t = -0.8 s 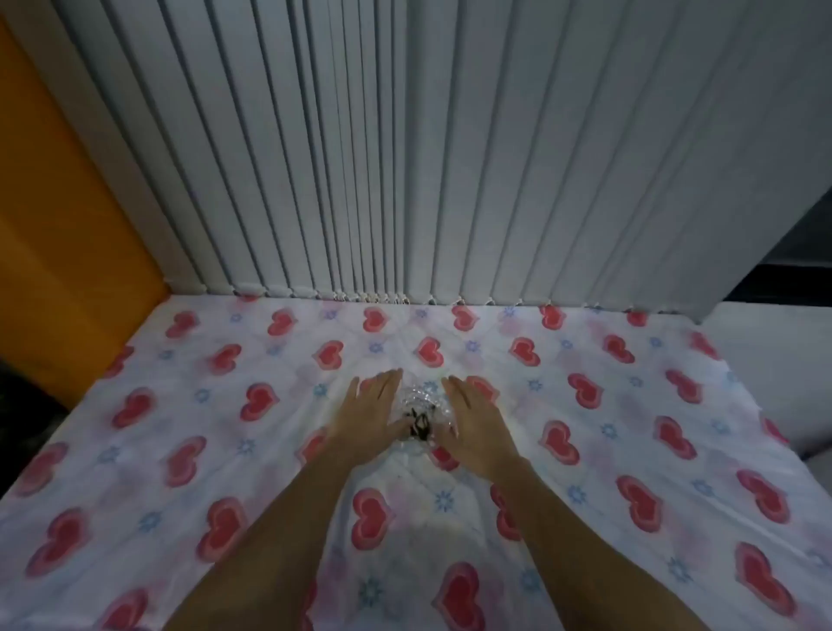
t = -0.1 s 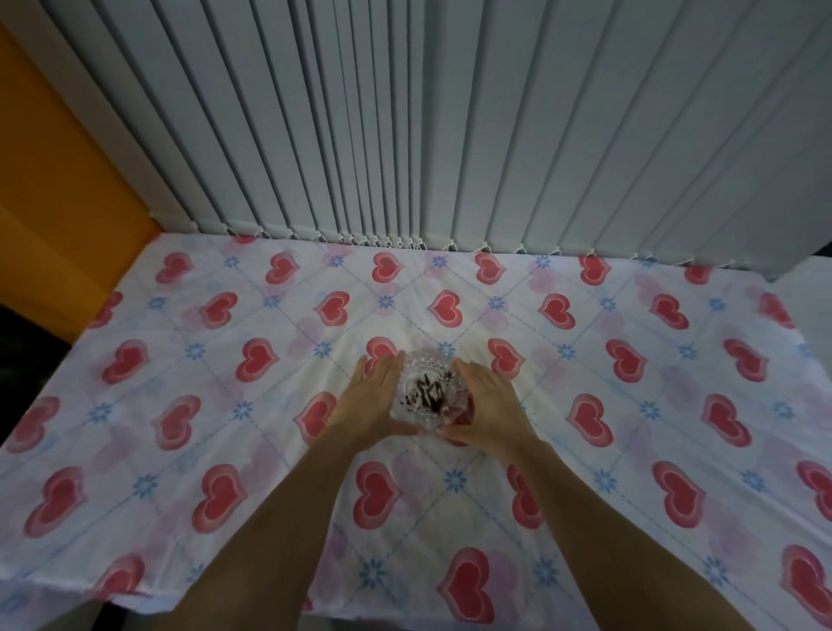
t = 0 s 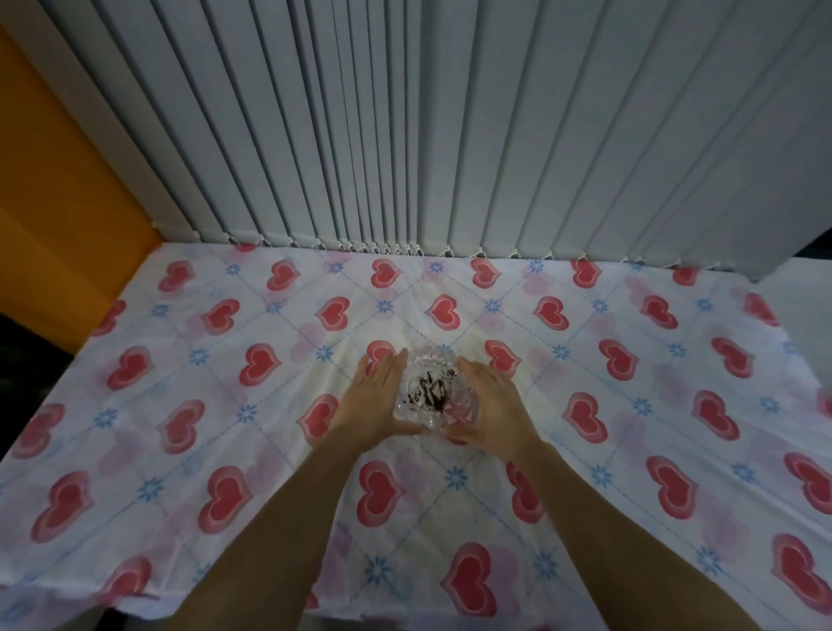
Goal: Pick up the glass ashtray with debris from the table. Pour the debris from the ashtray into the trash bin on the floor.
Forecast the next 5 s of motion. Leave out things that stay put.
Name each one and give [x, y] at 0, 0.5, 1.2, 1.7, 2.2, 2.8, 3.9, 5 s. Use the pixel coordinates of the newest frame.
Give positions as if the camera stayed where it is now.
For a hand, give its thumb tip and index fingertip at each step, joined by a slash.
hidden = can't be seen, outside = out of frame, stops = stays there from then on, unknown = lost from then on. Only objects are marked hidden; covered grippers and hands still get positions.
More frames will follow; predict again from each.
clear glass ashtray: [433, 392] [512, 428] outside outside outside outside outside outside
left hand: [432, 427]/[404, 345] [489, 484]/[478, 344] outside outside outside outside outside outside
right hand: [436, 429]/[459, 356] [499, 483]/[561, 382] outside outside outside outside outside outside

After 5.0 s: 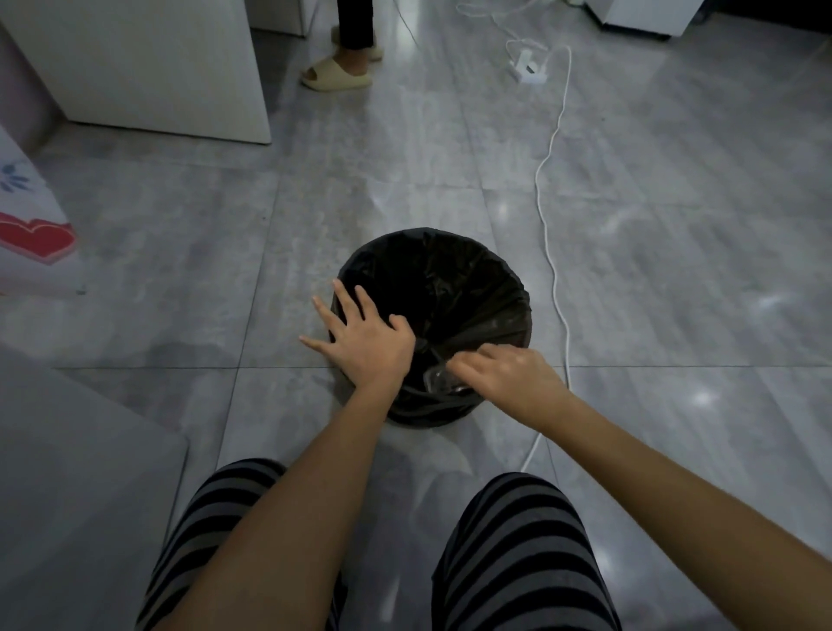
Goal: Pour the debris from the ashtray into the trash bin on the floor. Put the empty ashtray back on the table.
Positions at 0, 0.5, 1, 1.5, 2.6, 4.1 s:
clear glass ashtray: [445, 379] [478, 288] [450, 328] [407, 255] hidden hidden
left hand: [392, 315]/[356, 286] [456, 329]/[413, 261] [448, 379]/[411, 288] [423, 327]/[341, 242] unknown
right hand: [479, 356]/[457, 361] [503, 281]/[514, 259] [458, 341]/[479, 277] [433, 332]/[430, 181] unknown

